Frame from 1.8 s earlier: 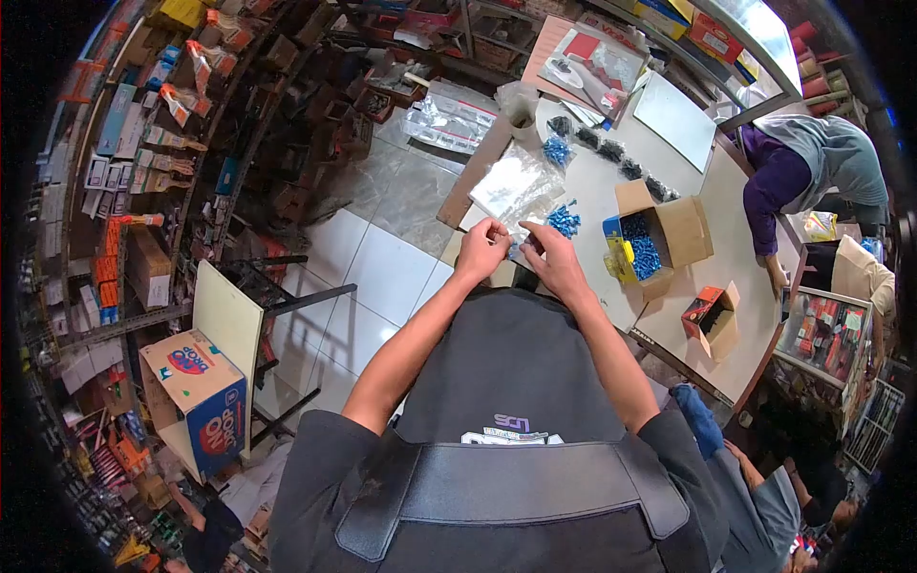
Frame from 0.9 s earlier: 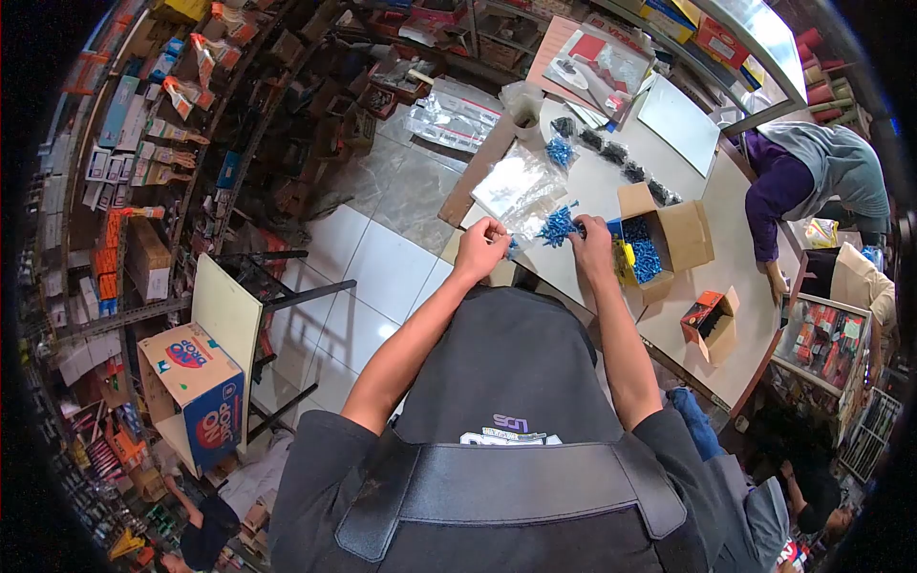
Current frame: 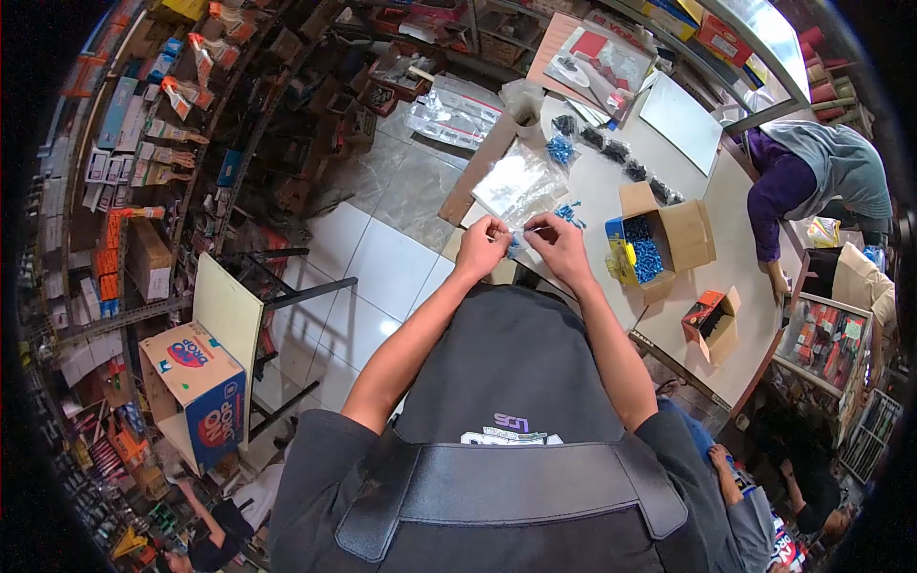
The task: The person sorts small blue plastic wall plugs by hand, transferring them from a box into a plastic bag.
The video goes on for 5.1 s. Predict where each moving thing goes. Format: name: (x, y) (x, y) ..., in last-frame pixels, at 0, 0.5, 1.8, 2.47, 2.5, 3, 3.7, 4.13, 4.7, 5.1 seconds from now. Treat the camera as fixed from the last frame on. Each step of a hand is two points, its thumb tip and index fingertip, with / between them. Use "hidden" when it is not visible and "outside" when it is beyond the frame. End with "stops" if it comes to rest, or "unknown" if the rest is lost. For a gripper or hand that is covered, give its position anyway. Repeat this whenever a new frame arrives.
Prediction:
right hand: (527, 234)/(530, 228) (536, 236)/(536, 221) (550, 231)/(554, 224) (558, 219)/(558, 205) (564, 219)/(563, 203) (576, 227)/(575, 210) (586, 226)/(587, 215) (586, 236)/(588, 228) (526, 247)/(526, 232) (559, 240)/(563, 226)

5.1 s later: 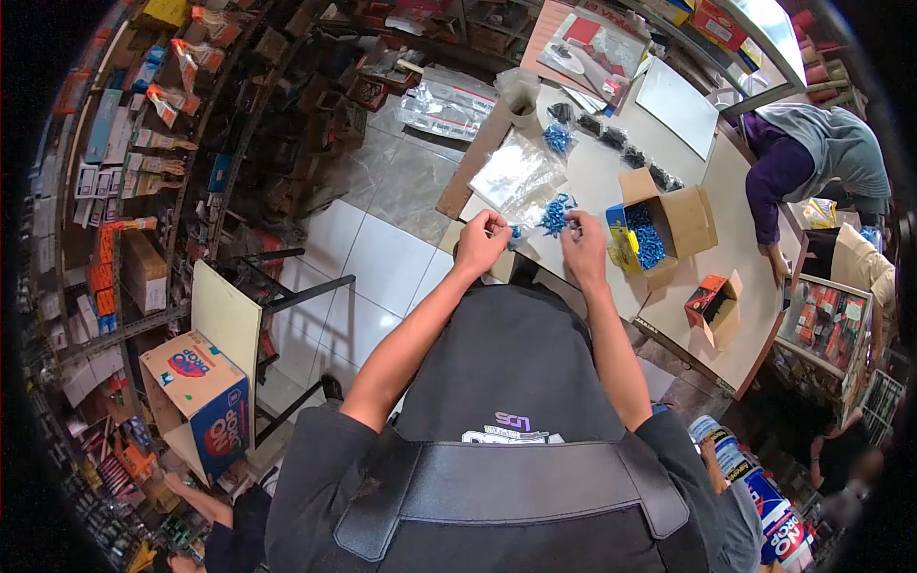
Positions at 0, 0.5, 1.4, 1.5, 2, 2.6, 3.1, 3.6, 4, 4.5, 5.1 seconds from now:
right hand: (561, 230)/(564, 216) (570, 222)/(575, 213) (540, 234)/(544, 224) (535, 237)/(538, 227) (568, 219)/(568, 201) (576, 218)/(579, 211) (535, 234)/(537, 225) (566, 208)/(565, 188) (569, 206)/(568, 193) (559, 212)/(561, 204) (523, 230)/(520, 217)

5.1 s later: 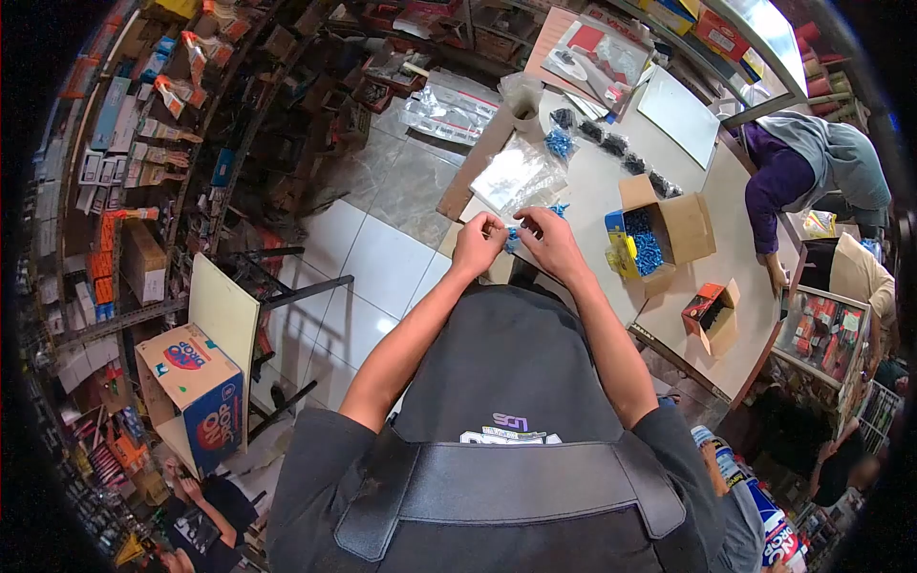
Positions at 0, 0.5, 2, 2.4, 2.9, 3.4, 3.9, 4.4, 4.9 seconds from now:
right hand: (522, 232)/(520, 219) (571, 214)/(561, 201) (533, 230)/(534, 213) (567, 224)/(565, 207) (560, 221)/(566, 212) (569, 222)/(574, 215) (554, 220)/(560, 211) (521, 240)/(519, 224) (552, 227)/(553, 210)

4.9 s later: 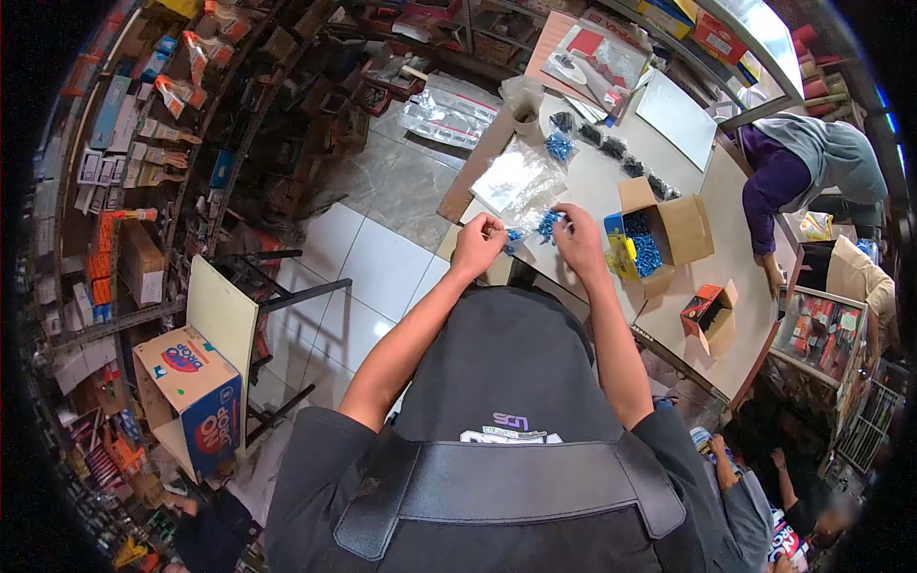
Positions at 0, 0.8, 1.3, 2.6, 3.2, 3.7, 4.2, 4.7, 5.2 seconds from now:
right hand: (553, 229)/(553, 212) (561, 237)/(566, 233) (525, 239)/(528, 227) (549, 239)/(559, 228) (554, 238)/(564, 233) (556, 230)/(564, 228) (520, 235)/(528, 228) (548, 222)/(550, 203) (560, 226)/(563, 212)

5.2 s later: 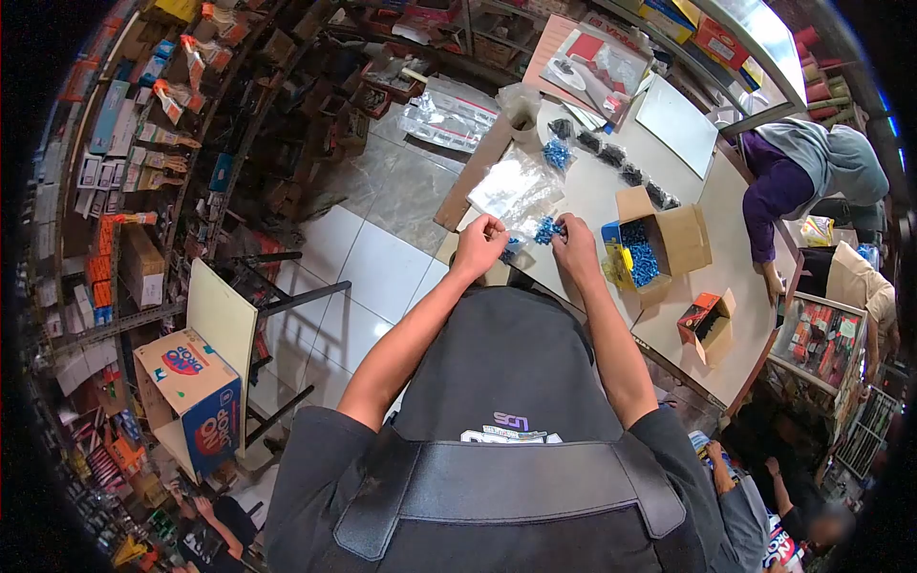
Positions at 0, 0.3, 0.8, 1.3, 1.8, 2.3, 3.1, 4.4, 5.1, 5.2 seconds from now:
right hand: (556, 236)/(560, 221) (561, 232)/(566, 222) (537, 237)/(541, 226) (540, 241)/(539, 222) (564, 236)/(566, 223) (540, 235)/(543, 224) (554, 230)/(558, 211) (563, 213)/(561, 209) (511, 225)/(512, 229) (509, 226)/(513, 230)

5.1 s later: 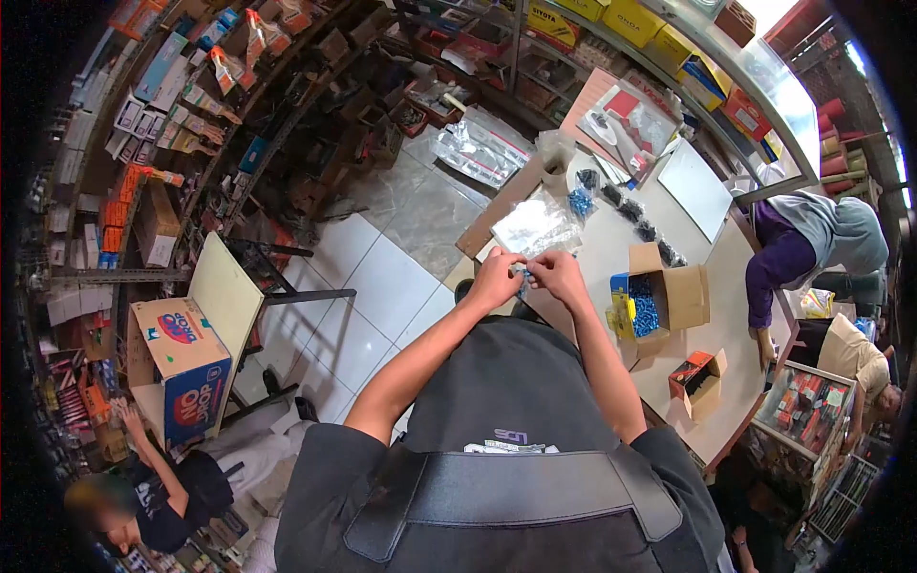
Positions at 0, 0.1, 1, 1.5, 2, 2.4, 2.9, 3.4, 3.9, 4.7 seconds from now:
small clear plastic bag of blue wall plugs: (523, 275) (521, 275) (518, 282) (521, 282) (518, 281) (515, 279) (517, 257) (524, 258) (519, 257) (512, 262)
left hand: (520, 274)/(523, 259) (519, 275)/(522, 259) (512, 270)/(519, 269) (514, 266)/(513, 268) (513, 271)/(515, 262) (512, 272)/(520, 260) (514, 261)/(526, 240) (522, 265)/(532, 242) (524, 263)/(533, 242) (513, 269)/(524, 247)
right hand: (530, 261)/(530, 265) (528, 262)/(530, 266) (564, 263)/(576, 247) (565, 270)/(579, 253) (570, 264)/(575, 260) (573, 264)/(577, 257) (542, 259)/(542, 247) (535, 263)/(535, 236) (532, 259)/(539, 224) (554, 287)/(560, 271)

